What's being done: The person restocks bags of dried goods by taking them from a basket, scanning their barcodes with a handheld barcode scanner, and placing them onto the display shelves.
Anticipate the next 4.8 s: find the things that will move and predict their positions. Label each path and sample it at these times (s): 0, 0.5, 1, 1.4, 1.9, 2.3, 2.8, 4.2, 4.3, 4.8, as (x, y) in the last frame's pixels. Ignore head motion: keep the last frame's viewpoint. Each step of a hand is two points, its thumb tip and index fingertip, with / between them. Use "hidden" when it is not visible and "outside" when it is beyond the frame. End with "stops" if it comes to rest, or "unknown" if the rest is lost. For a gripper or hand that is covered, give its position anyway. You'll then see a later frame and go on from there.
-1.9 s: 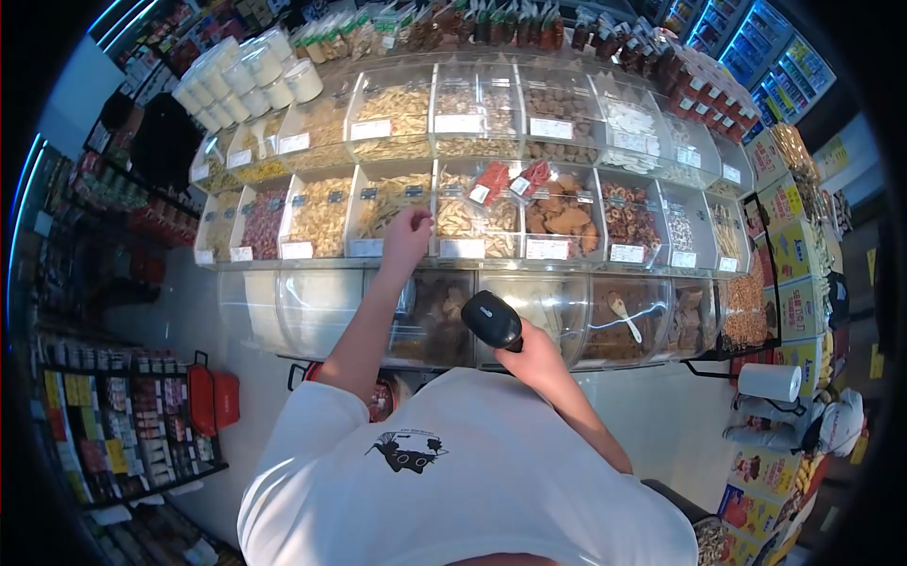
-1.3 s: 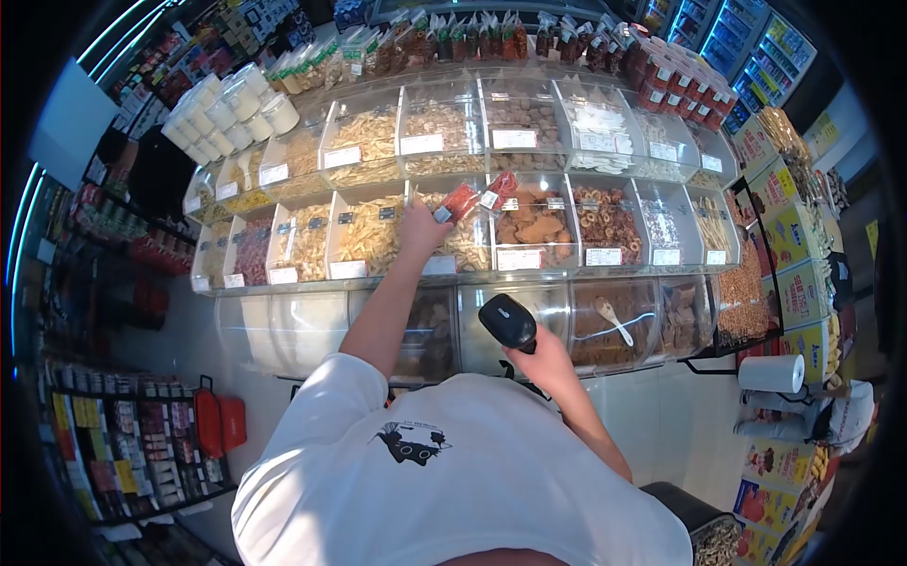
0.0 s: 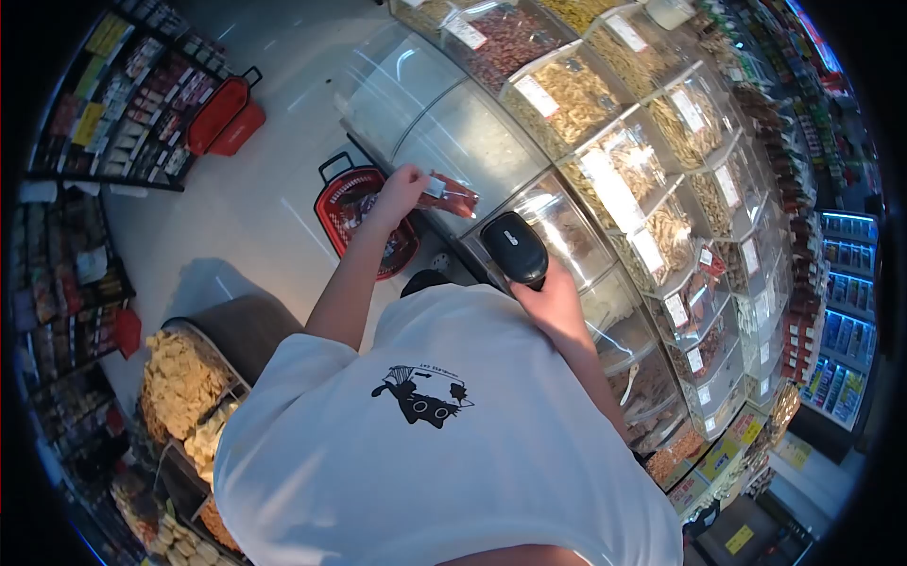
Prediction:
black handheld barcode scanner: (514, 249) (492, 242) (562, 268) (657, 335) (673, 372) (669, 350) (607, 284) (530, 290) (549, 307) (564, 402)
labeled clear bag of red dried goods: (710, 260) (710, 260) (710, 260) (710, 260) (707, 260) (671, 273) (595, 232) hidden hidden hidden
left hand: (426, 184)/(429, 182) (359, 277)/(359, 280) (385, 213)/(384, 209) (641, 199)/(643, 196) (699, 268)/(704, 248) (681, 252)/(678, 250) (600, 211)/(595, 212) (369, 254)/(369, 251) (379, 237)/(381, 232) (491, 303)/(498, 300)
right hand: (516, 280)/(522, 251) (495, 271)/(500, 247) (557, 299)/(567, 277) (644, 355)/(654, 337) (661, 386)/(668, 376) (659, 369)/(665, 356) (598, 313)/(611, 290) (519, 318)/(533, 298) (536, 334)/(551, 314) (554, 423)/(560, 411)

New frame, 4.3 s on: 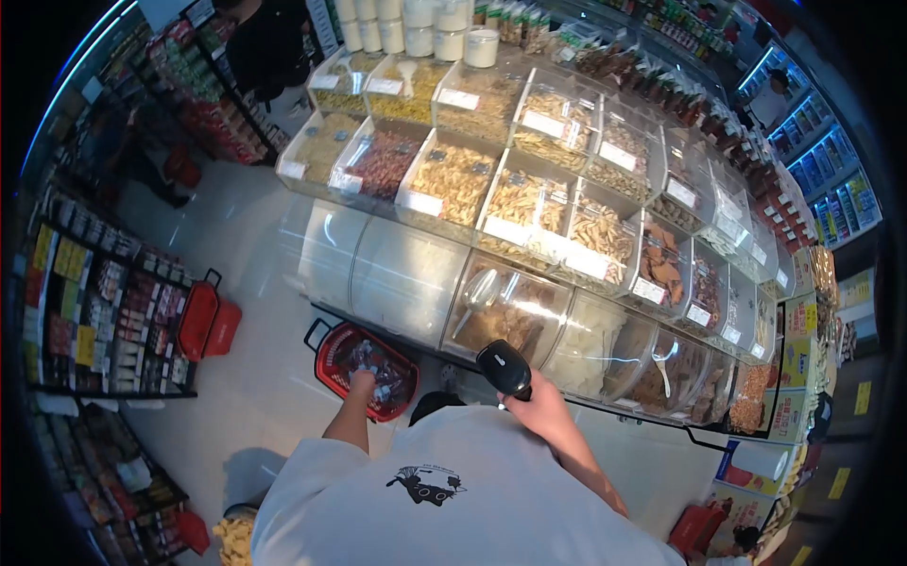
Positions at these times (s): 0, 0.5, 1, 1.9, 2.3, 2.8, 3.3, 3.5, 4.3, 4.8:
black handheld barcode scanner: (505, 369) (598, 431) (609, 465) (597, 461) (597, 448) (545, 453) (520, 452) (526, 452) (567, 437) hidden
left hand: (376, 378)/(376, 373) (487, 387)/(492, 381) (654, 388)/(674, 386) (763, 532)/(770, 543) outside outside outside outside (527, 377)/(525, 369) (466, 245)/(456, 251)
right hand: (504, 396)/(511, 373) (599, 454)/(600, 441) (595, 479)/(608, 470) (590, 474)/(594, 474) (589, 460)/(594, 459) (535, 466)/(543, 461) (511, 463)/(521, 459) (516, 461)/(526, 458) (552, 430)/(555, 431) (541, 401)/(546, 403)

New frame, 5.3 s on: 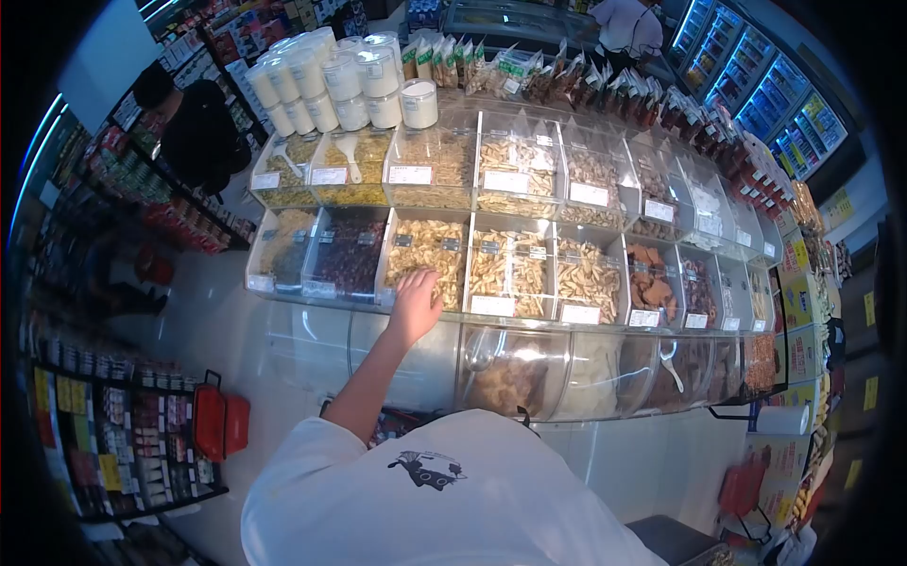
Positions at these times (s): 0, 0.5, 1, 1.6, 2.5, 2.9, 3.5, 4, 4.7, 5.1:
black handheld barcode scanner: hidden hidden (565, 458) (498, 441) (543, 494) (482, 471) (509, 461) (515, 453) (484, 463) (528, 485)
left hand: (436, 295)/(436, 279) (437, 311)/(443, 286) (506, 468)/(508, 462) (510, 475)/(499, 447) (527, 507)/(534, 496) (492, 491)/(494, 476) (511, 481)/(518, 464) (512, 473)/(522, 457) (485, 484)/(496, 461) (527, 509)/(528, 483)
right hand: (545, 426)/(552, 425) (552, 428)/(560, 426) (566, 470)/(573, 461) (487, 557)/(466, 537) outside/(466, 562) (591, 515)/(580, 491) (628, 488)/(621, 510) (633, 477)/(628, 501) (551, 532)/(543, 481) (520, 529)/(530, 493)

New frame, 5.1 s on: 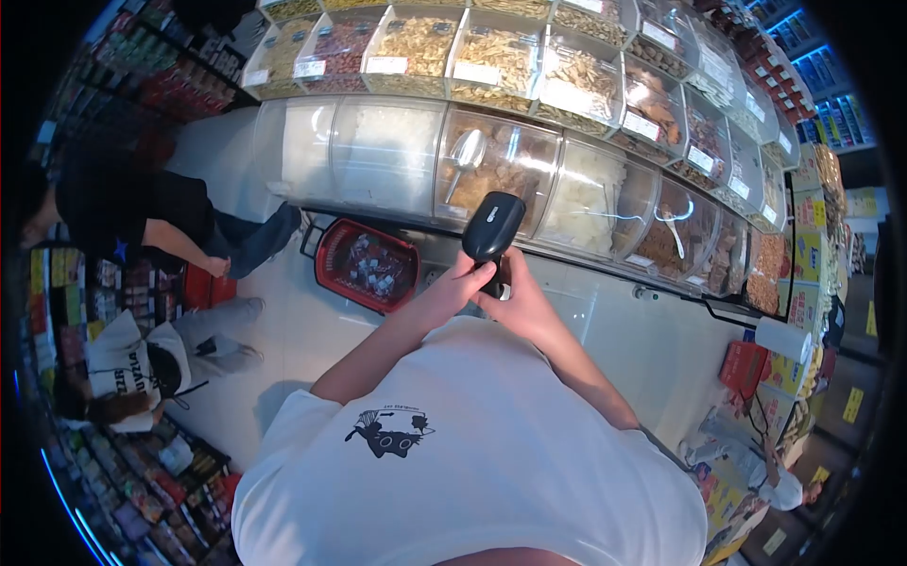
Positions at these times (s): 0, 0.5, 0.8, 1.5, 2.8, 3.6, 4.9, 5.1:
black handheld barcode scanner: (492, 231) (543, 275) (544, 263) (463, 329) (446, 392) (486, 378) (609, 387) (632, 375)
left hand: (488, 265)/(494, 237) (531, 325)/(536, 293) (509, 327)/(517, 301) (346, 296)/(353, 286) (308, 331)/(312, 325) (362, 248)/(367, 245) (455, 354)/(450, 356) (485, 360)/(479, 364)
right hand: (478, 294)/(494, 245) (541, 320)/(537, 293) (540, 309)/(542, 288) (449, 353)/(461, 347) (437, 409)/(438, 412) (468, 388)/(472, 393) (599, 397)/(600, 400) (624, 385)/(624, 390)

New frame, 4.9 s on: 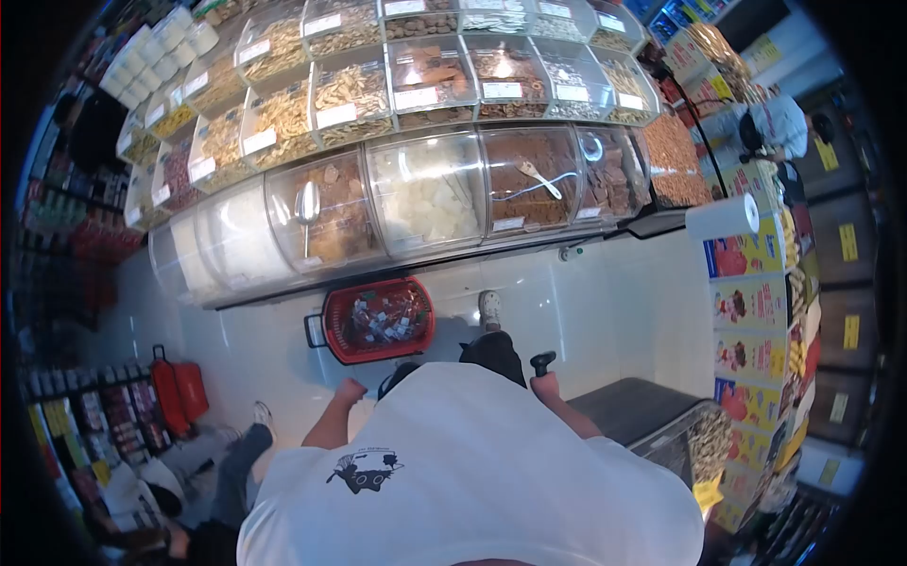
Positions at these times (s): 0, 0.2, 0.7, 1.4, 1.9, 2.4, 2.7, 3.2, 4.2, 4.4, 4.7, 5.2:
black handheld barcode scanner: (541, 362) (566, 339) (570, 289) (553, 293) (579, 291) (581, 293) (587, 297) (553, 295) (566, 143) (587, 128) (609, 114) (608, 60)
red shopping basket with bagged goods: (378, 320) (378, 320) (378, 320) (368, 313) (365, 305) stops
green-striped bag of red dried berries: hidden hidden hidden hidden (412, 312) (418, 313) (413, 311) (415, 328) (501, 143) (551, 150) (574, 133) (550, 56)
green-striped bag of red dried berries: hidden hidden hidden hidden hidden hidden hidden (419, 335) (491, 154) (535, 166) (552, 149) (446, 88)
left hand: (365, 389)/(362, 392) (396, 385)/(393, 391) (429, 384)/(432, 389) (408, 341)/(404, 336) (412, 320)/(398, 318) (425, 314)/(418, 327) (411, 310)/(414, 312) (417, 342)/(416, 339) (455, 159)/(453, 141) (508, 152)/(510, 142) (515, 124)/(523, 122) (410, 62)/(419, 68)
right hand: (534, 377)/(539, 379) (561, 353)/(566, 358) (573, 306)/(576, 307) (556, 311)/(561, 300) (580, 313)/(585, 295) (582, 315)/(589, 296) (587, 320)/(597, 300) (558, 313)/(563, 302) (556, 165)/(551, 163) (585, 141)/(574, 142) (601, 135)/(598, 131) (583, 75)/(588, 74)

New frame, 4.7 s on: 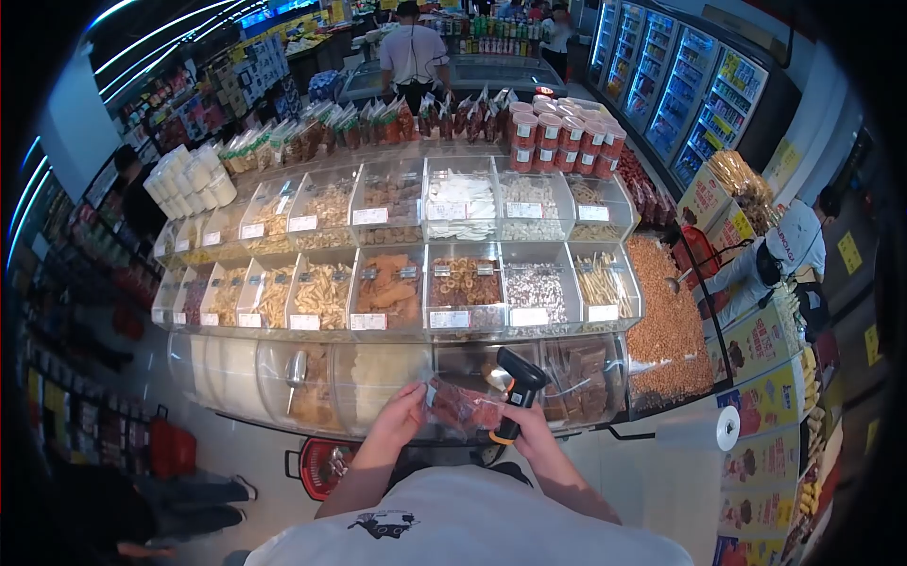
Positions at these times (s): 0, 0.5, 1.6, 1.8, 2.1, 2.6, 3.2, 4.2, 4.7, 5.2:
black handheld barcode scanner: (520, 378) (498, 339) (485, 309) (491, 313) (467, 370) (384, 354) (405, 336) (567, 296) (638, 327) (645, 330)
green-striped bag of red dried berries: (466, 406) (423, 347) (408, 308) (414, 308) (398, 322) (343, 317) (352, 373) (473, 268) (488, 126) (494, 136)
green-striped bag of red dried berries: (453, 412) (342, 362) (345, 372) (347, 394) (338, 392) (334, 379) (316, 392) (439, 325) hidden hidden
left hand: (419, 386)/(430, 382) (317, 332)/(325, 337) (350, 320)/(378, 343) (356, 340)/(397, 363) (346, 338)/(388, 337) (353, 339)/(360, 323) (350, 393)/(379, 364) (471, 294)/(471, 289) (503, 145)/(487, 140) (505, 158)/(489, 152)
right hand: (500, 406)/(504, 398) (461, 364)/(474, 357) (443, 331)/(457, 324) (447, 334)/(462, 325) (433, 352)/(432, 337) (387, 386)/(382, 351) (383, 366)/(395, 339) (538, 318)/(546, 301) (616, 341)/(623, 330) (626, 338)/(634, 331)

